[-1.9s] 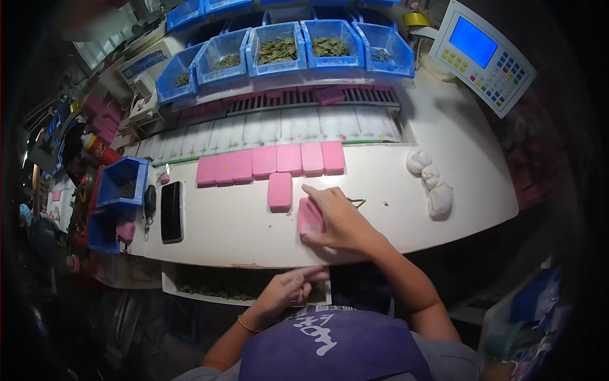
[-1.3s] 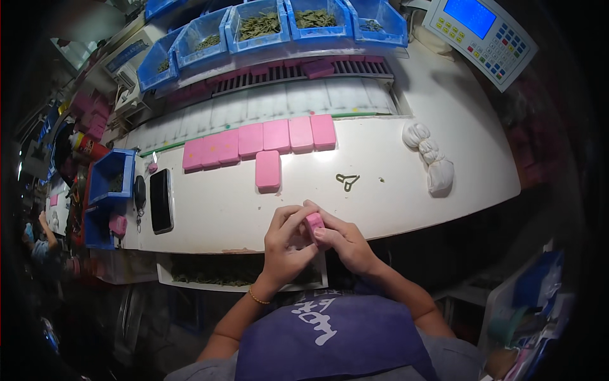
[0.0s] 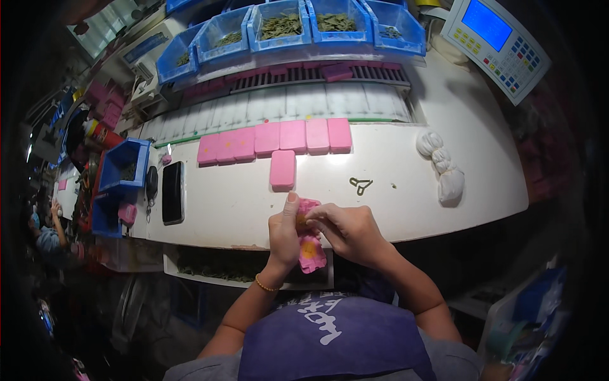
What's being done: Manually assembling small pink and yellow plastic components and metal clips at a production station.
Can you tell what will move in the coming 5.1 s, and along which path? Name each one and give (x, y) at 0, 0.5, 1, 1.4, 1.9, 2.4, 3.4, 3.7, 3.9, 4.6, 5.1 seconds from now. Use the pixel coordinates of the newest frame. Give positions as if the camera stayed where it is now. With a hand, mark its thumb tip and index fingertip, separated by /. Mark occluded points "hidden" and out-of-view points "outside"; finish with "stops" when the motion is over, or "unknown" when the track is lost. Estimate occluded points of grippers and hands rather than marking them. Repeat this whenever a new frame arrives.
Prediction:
pink rubber mold: (309, 237) (312, 233) (315, 237) (307, 229) (314, 243) (309, 199) (308, 202) (290, 229) (267, 164) (236, 100) (236, 100)
pink rubber mold: (283, 170) (283, 170) (283, 170) (283, 170) (283, 170) (283, 170) (283, 170) (283, 170) (283, 170) (284, 166) (318, 219)
white knotted cloth pouch: (443, 171) (443, 171) (443, 171) (422, 149) (330, 209) (422, 171) (444, 183) stops
left hand: (286, 194)/(315, 209) (295, 194)/(321, 210) (307, 202)/(324, 213) (292, 184)/(322, 193) (301, 189)/(329, 203) (281, 175)/(317, 186) (303, 216)/(299, 196) (295, 246)/(286, 216) (278, 170)/(260, 154) (300, 173)/(271, 166) (320, 237)/(313, 207)
right hand: (316, 221)/(310, 211) (338, 198)/(335, 187) (367, 177)/(371, 170) (424, 167)/(425, 142) (353, 235)/(336, 206) (421, 199)/(417, 172) (354, 211)/(354, 184) (393, 208)/(386, 204) (396, 208)/(390, 206) (385, 209)/(383, 205) (312, 242)/(319, 197)

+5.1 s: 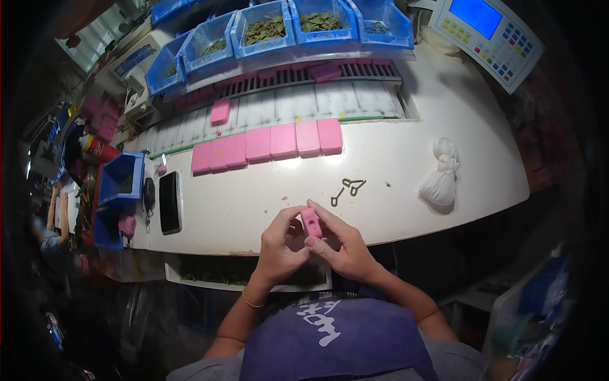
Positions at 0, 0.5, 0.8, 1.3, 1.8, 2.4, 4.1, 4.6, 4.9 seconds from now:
pink rubber mold: (311, 224) (315, 234) (299, 222) (317, 236) (305, 244) (301, 236) (303, 225) (326, 231) (324, 229)
green loop with stem: hidden hidden (313, 224) (312, 225) (310, 226) (331, 214) (339, 194) stops
left hand: (315, 241)/(307, 211) (320, 247)/(310, 217) (292, 228)/(292, 200) (283, 227)/(302, 207) (292, 205)/(326, 221) (285, 200)/(314, 211) (288, 203)/(319, 212) (324, 236)/(324, 220) (323, 236)/(321, 219)
right hand: (307, 246)/(312, 201) (325, 227)/(313, 211) (330, 230)/(329, 200) (342, 223)/(325, 194) (313, 272)/(314, 212) (347, 214)/(348, 207) (358, 232)/(353, 203) (338, 230)/(334, 219) (337, 232)/(335, 214)

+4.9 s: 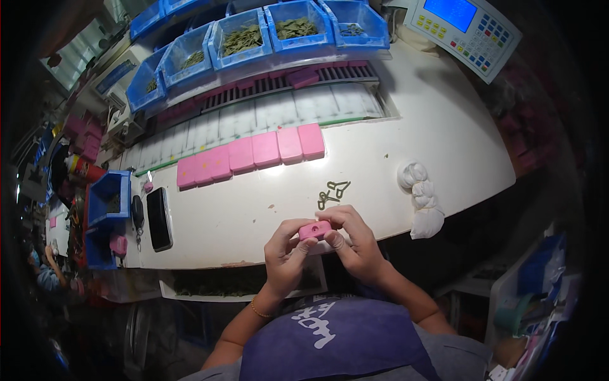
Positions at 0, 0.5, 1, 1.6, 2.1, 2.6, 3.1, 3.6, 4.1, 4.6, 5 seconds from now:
pink rubber mold: (315, 231) (311, 232) (305, 231) (229, 164) (127, 155) stops
pink rubber mold: (311, 141) (311, 141) (311, 141) (311, 141) (311, 141) (355, 217) (319, 238) (298, 228) (315, 232) (298, 247) (307, 249)
green loop with stem: hidden hidden hidden hidden hidden hidden hidden (311, 229) (304, 229) (297, 229) (324, 220)
left hand: (314, 240)/(310, 223) (309, 242)/(309, 224) (308, 243)/(305, 225) (248, 171)/(231, 158) (295, 145)/(279, 115) (348, 245)/(361, 189) (328, 253)/(319, 222) (277, 230)/(280, 204) (309, 242)/(303, 226) (280, 209)/(313, 217) (283, 215)/(309, 223)
right hand: (328, 234)/(324, 217) (323, 235)/(317, 224) (350, 195)/(342, 194) (393, 201)/(387, 196) (384, 203)/(378, 200) (353, 220)/(345, 197) (322, 245)/(312, 219) (329, 229)/(315, 232) (331, 225)/(320, 215) (312, 272)/(310, 211) (316, 238)/(308, 221)

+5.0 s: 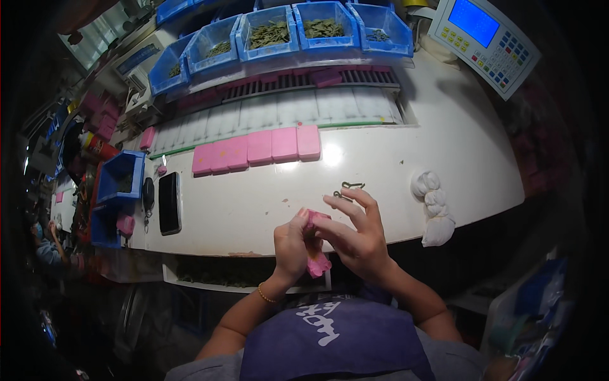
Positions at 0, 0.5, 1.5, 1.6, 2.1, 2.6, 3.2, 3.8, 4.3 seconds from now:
pink rubber mold: (317, 245) (308, 230) (310, 223) (311, 221) (295, 223) (327, 233) (291, 223) (255, 205) (306, 202)
white knotted cloth pouch: (435, 209) (435, 209) (323, 247) (322, 249) (444, 169) stops
green loop with stem: (336, 219) (369, 211) stops
left hand: (296, 209)/(320, 220) (286, 198)/(311, 207) (288, 209)/(310, 204) (291, 212)/(314, 212) (266, 202)/(300, 204) (323, 236)/(323, 230) (302, 229)/(295, 218) (257, 207)/(248, 190) (302, 218)/(283, 191)
right hand: (327, 235)/(320, 217) (400, 193)/(408, 169) (345, 273)/(318, 255) (341, 280)/(313, 258) (391, 205)/(391, 181) (331, 237)/(327, 224) (344, 222)/(336, 215) (388, 206)/(387, 204) (305, 225)/(307, 197)

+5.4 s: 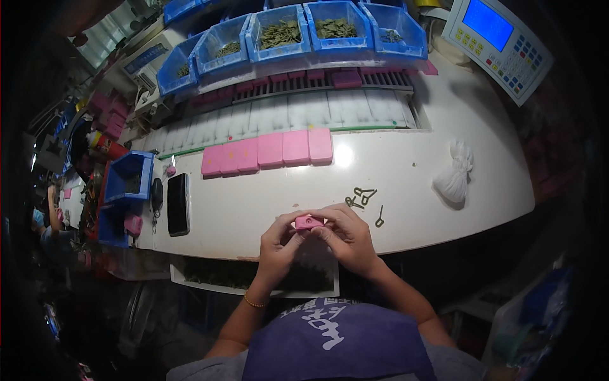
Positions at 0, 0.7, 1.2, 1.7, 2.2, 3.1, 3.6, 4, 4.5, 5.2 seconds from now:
pink rubber mold: (308, 224) (286, 224) (264, 207) (234, 113) (181, 132) stops
green loop with stem: (380, 220) (380, 220) (380, 220) (379, 219) (356, 217) (319, 228) (325, 231) (312, 230) hidden hidden
green loop with stem: (365, 199) (365, 199) (365, 199) (365, 199) (365, 199) (365, 199) (365, 199) (365, 199) (364, 199) (339, 229)
left hand: (306, 230)/(306, 215) (283, 235)/(281, 215) (276, 217)/(263, 190) (242, 116)/(228, 108) (339, 238)/(344, 229) (326, 228)/(338, 223) (333, 234)/(341, 228) (319, 234)/(325, 228) (322, 235)/(328, 230) (344, 234)/(350, 223)
right hand: (315, 231)/(316, 213) (312, 240)/(312, 231) (390, 222)/(379, 212) (384, 217)/(384, 208) (368, 222)/(370, 218) (337, 242)/(341, 233) (340, 241)/(343, 237) (321, 269)/(322, 268) (379, 199)/(382, 191) (354, 234)/(354, 234)

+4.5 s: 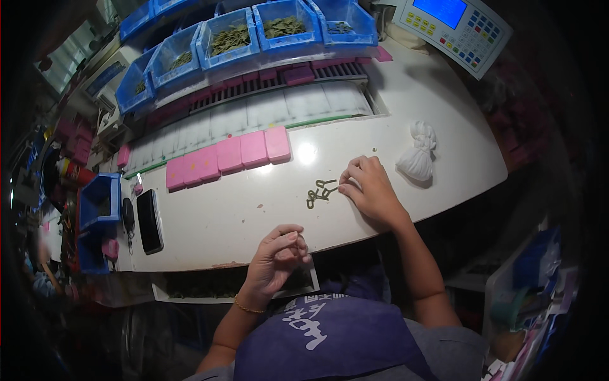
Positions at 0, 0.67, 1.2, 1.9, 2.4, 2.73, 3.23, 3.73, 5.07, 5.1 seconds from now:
green loop with stem: (314, 195) (314, 195) (314, 195) (314, 195) (314, 195) (314, 195) (314, 195) (314, 195) (311, 206) (310, 207)
green loop with stem: (327, 191) (305, 224) (302, 225) (291, 221) hidden hidden hidden hidden hidden hidden
green loop with stem: (323, 183) (323, 183) (323, 183) (323, 183) (325, 180) (305, 207) (299, 214) (301, 215) hidden hidden
left hand: (290, 233)/(295, 227) (312, 228)/(317, 217) (308, 227)/(314, 223) (299, 226)/(305, 226) (311, 237)/(308, 227) (313, 221)/(317, 208) (304, 217)/(312, 211) (308, 221)/(310, 221) (309, 219)/(315, 210) (311, 218)/(318, 208)
right hand: (343, 190)/(345, 180) (321, 227)/(322, 227) (322, 235)/(322, 229) (308, 273)/(307, 266) (337, 183)/(340, 178) (327, 211)/(325, 202) (326, 224)/(323, 215) (326, 231)/(328, 231) (327, 211)/(333, 211) (327, 213)/(332, 212)

